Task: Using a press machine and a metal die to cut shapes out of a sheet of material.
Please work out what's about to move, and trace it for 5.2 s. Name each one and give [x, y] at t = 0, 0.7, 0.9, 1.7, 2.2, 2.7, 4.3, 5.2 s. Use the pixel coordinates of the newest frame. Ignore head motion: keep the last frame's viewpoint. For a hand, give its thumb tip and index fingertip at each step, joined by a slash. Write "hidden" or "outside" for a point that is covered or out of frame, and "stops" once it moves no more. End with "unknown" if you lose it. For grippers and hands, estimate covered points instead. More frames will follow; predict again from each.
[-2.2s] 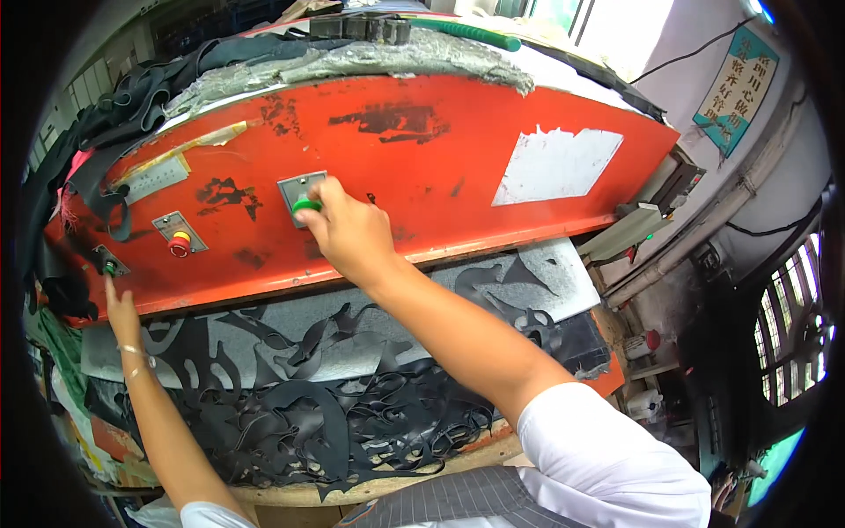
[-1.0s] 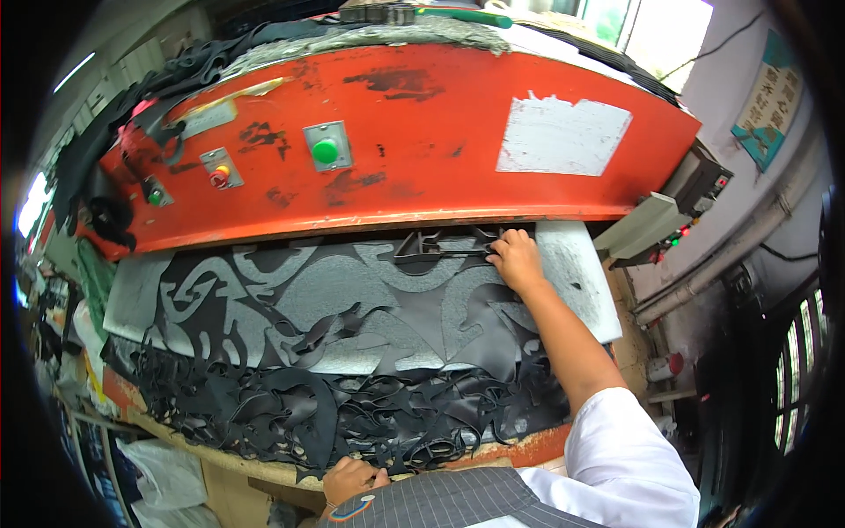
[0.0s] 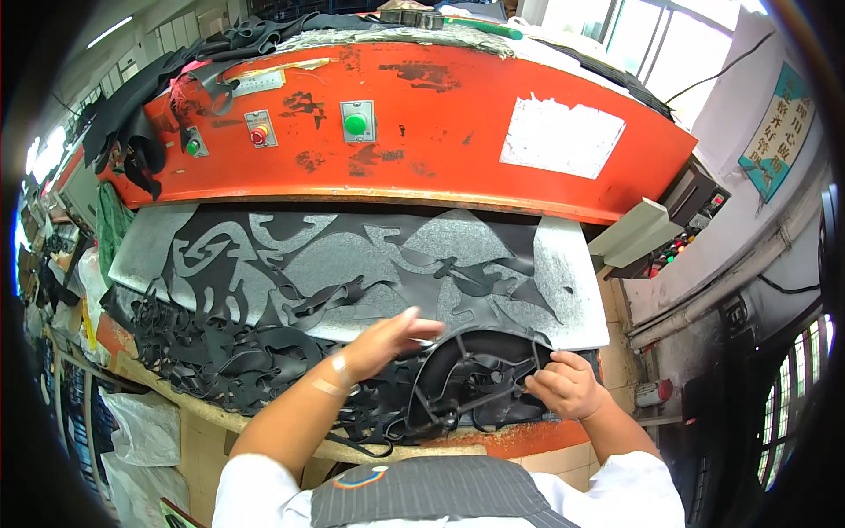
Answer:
large curved metal die: [475, 376] [508, 352] [501, 361] [467, 413] [444, 420] hidden hidden hidden
curved black leather cut pieces: [456, 363] [496, 363] [477, 379] [388, 413] [166, 337] [210, 338] [226, 483] hidden
left hand: [411, 308]/[439, 327] [510, 417]/[508, 361] [485, 436]/[485, 378] [373, 439]/[386, 436] [173, 353]/[164, 337] [197, 348]/[195, 339] [221, 489]/[242, 482] outside
right hand: [534, 386]/[533, 382] [483, 433]/[504, 387] [455, 447]/[459, 417] [474, 491]/[466, 466] [444, 479]/[451, 460] [279, 374]/[276, 332] [251, 514]/[243, 509] [406, 426]/[384, 413]

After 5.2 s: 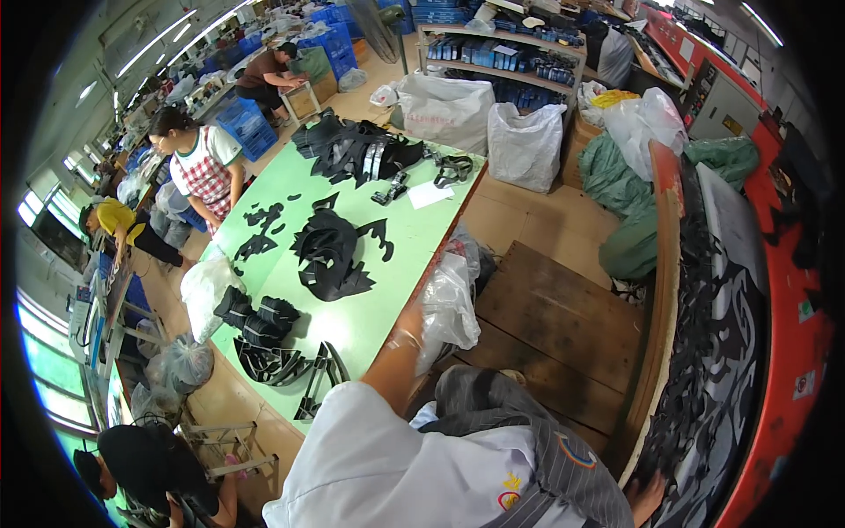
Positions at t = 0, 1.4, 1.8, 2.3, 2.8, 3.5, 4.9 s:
triangular black leather scrap: [813, 290] [813, 290] [813, 290] [813, 290] [813, 290] [813, 290] [811, 310]
left hand: [428, 304]/[423, 293] [710, 357]/[724, 368] [704, 349]/[712, 353] [734, 300]/[738, 305] [730, 301]/[737, 309] [751, 293]/[759, 296] [688, 254]/[681, 244]
right hand: [634, 481]/[655, 470] [688, 366]/[698, 367] [620, 489]/[636, 490] [667, 499]/[662, 510] [730, 321]/[741, 326] [748, 353]/[758, 374] unknown

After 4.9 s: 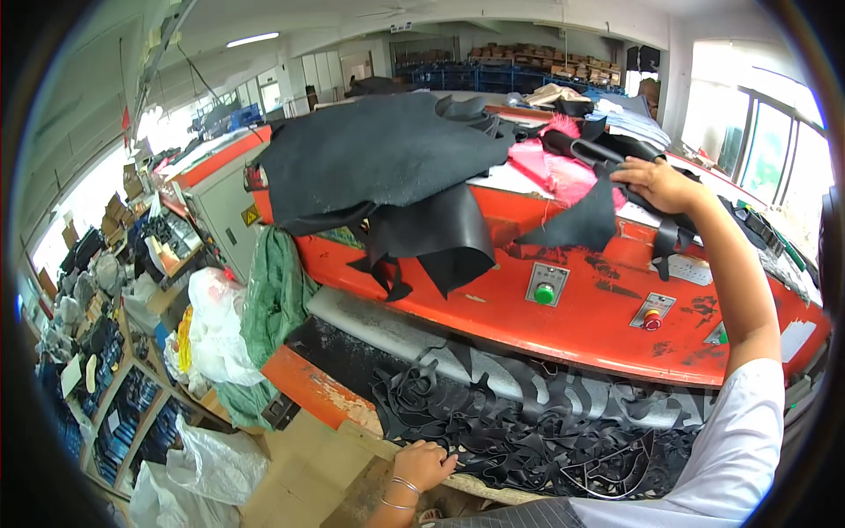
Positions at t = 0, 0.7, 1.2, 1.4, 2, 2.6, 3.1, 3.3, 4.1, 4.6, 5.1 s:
small metal die: hidden [536, 347] [533, 352] [526, 358] [457, 336] [454, 330] [454, 324] [455, 322] [455, 311] [485, 290] [545, 325]
sliding press table with white cutting board: [522, 376] [538, 355] [563, 357] stops
left hand: [455, 459]/[439, 462] [450, 447]/[435, 452] [420, 393]/[417, 393] [439, 339]/[441, 334] [443, 343]/[435, 312] [436, 330]/[429, 302] [558, 286]/[546, 298] [509, 377]/[492, 386] [436, 418]/[435, 408] [437, 331]/[437, 301] [516, 352]/[520, 315]
right hand: [633, 189]/[612, 180] [533, 354]/[546, 332] [530, 357]/[541, 343] [518, 364]/[532, 348] [456, 348]/[471, 324] [476, 357]/[502, 317] [744, 302]/[759, 309] [742, 331]/[759, 327] [444, 321]/[465, 318] [481, 303]/[488, 302] [537, 351]/[550, 324]

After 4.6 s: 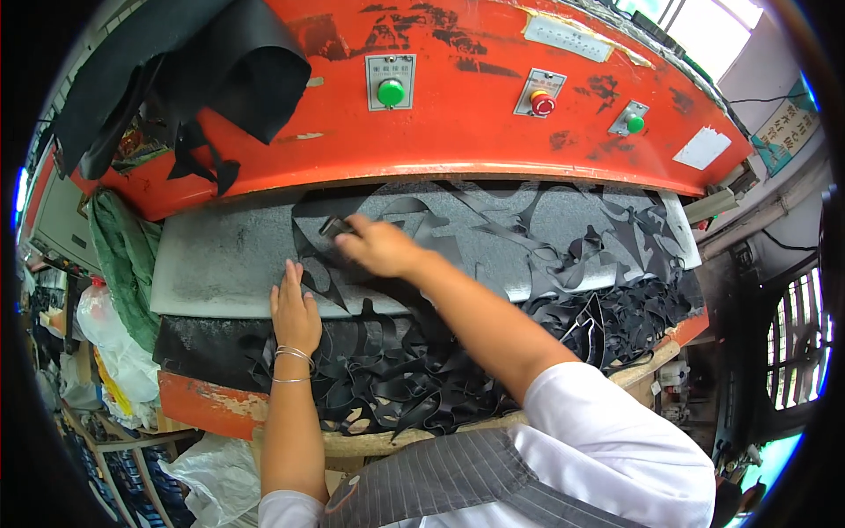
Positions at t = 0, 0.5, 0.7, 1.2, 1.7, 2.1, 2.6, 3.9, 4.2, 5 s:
small metal die: [335, 230] [434, 252] [427, 252] [626, 222] stops
sliding press table with white cutting board: [469, 244] [469, 244] [469, 244] [469, 244] [469, 244] [508, 260] [545, 240] [545, 240] [545, 240] [611, 249]
left hand: [305, 297]/[287, 260] [413, 281]/[400, 233] [411, 274]/[397, 227] [416, 172]/[413, 175] [408, 423]/[395, 429] [402, 426]/[394, 427] [458, 354]/[451, 318] [423, 186]/[366, 173] [377, 163]/[293, 175] [642, 366]/[633, 362]
right hand: [341, 241]/[350, 231] [440, 271]/[444, 231] [442, 265]/[446, 228] [679, 164]/[697, 164] [641, 223]/[640, 209] [424, 262]/[438, 249] [421, 207]/[437, 204] [647, 211]/[660, 190] [657, 217]/[666, 208] [648, 349]/[648, 347]

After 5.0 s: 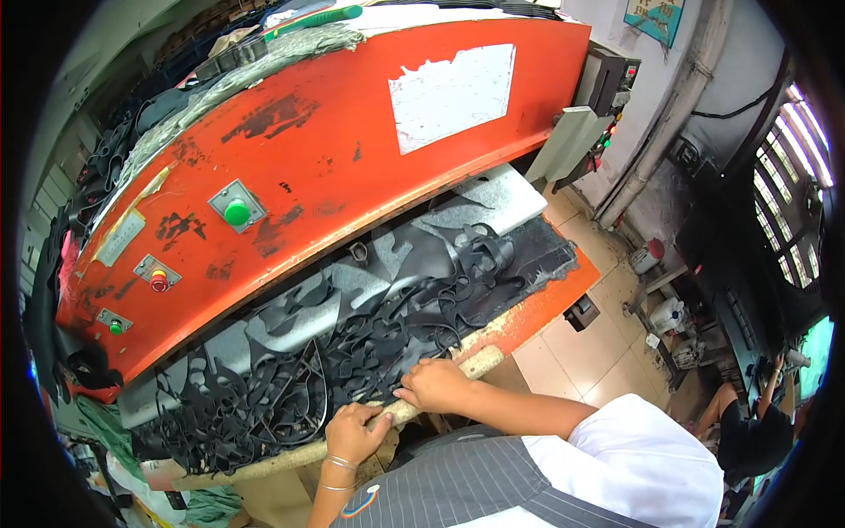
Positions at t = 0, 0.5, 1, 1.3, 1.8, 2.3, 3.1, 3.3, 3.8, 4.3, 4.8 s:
small metal die: [359, 252] [401, 214] [444, 176] [436, 223] [426, 240] [420, 240] stops
black leather sheet with cutouts: [310, 304] [310, 304] [336, 277] [332, 286] [333, 295] [328, 292] [313, 321] [313, 321] [313, 321] [313, 321] [325, 273]
sliding press table with white cutting board: [330, 293] [335, 265] [335, 265] [335, 265] [335, 265] [335, 265] [335, 265] [335, 265] [329, 313] [329, 291] [332, 278]
left hand: [388, 418]/[379, 414] [426, 291]/[420, 259] [421, 243]/[409, 228] [415, 232]/[398, 226] [410, 227]/[399, 227] [396, 218]/[386, 217] [103, 349]/[100, 371] [101, 341]/[102, 359] [395, 412]/[385, 405] [395, 394]/[385, 396] [408, 260]/[398, 249]
right hand: [397, 397]/[415, 388] [333, 251]/[345, 239] [436, 188]/[446, 161] [440, 236]/[441, 216] [431, 253]/[427, 230] [429, 257]/[424, 228] [263, 276]/[274, 242] [258, 267]/[271, 252] [430, 386]/[447, 370] [428, 335]/[442, 331] [437, 227]/[444, 217]

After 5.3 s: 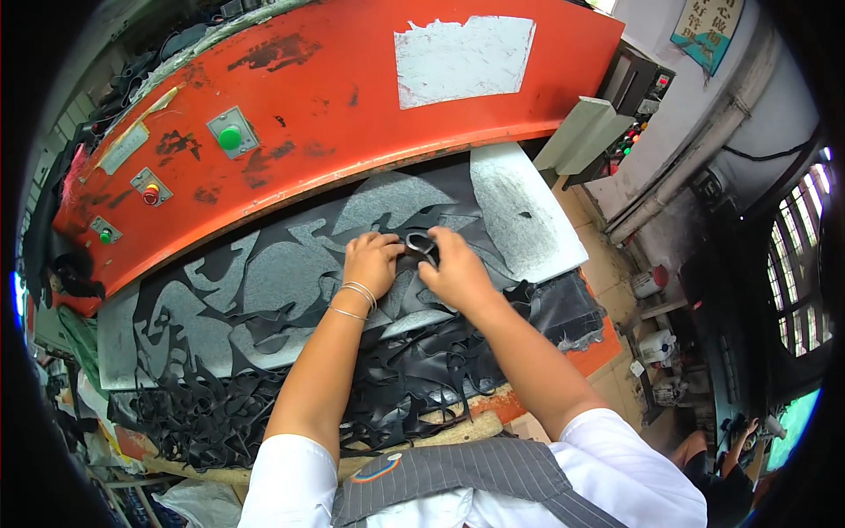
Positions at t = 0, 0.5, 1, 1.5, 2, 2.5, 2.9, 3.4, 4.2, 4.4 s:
small metal die: [422, 247] [432, 264] [420, 271] [420, 271] [420, 271] [420, 271] [405, 251] [440, 283] [462, 357] [460, 367]
black leather sheet with cutouts: [317, 277] [317, 305] stops
sliding press table with white cutting board: [330, 271] [330, 271] [330, 271] [330, 271] [311, 340] [316, 330] [339, 257] stops
small black leather cut piece: hidden hidden hidden hidden hidden hidden hidden [417, 215] [404, 203] [404, 203]
left hand: [394, 256]/[403, 248] [396, 263]/[405, 244] [283, 278]/[275, 256] [125, 320]/[104, 321] [353, 471]/[352, 464] [367, 455]/[360, 449] [385, 269]/[390, 256] [400, 231]/[394, 229] [415, 255]/[411, 230] [434, 329]/[442, 298]
right hand: [424, 264]/[435, 229] [433, 289]/[441, 254] [432, 295]/[447, 260] [217, 257]/[237, 242] [382, 459]/[397, 439] [383, 449]/[396, 437] [400, 261]/[423, 252] [435, 299]/[449, 278] [466, 374]/[465, 347] [466, 387]/[461, 361]

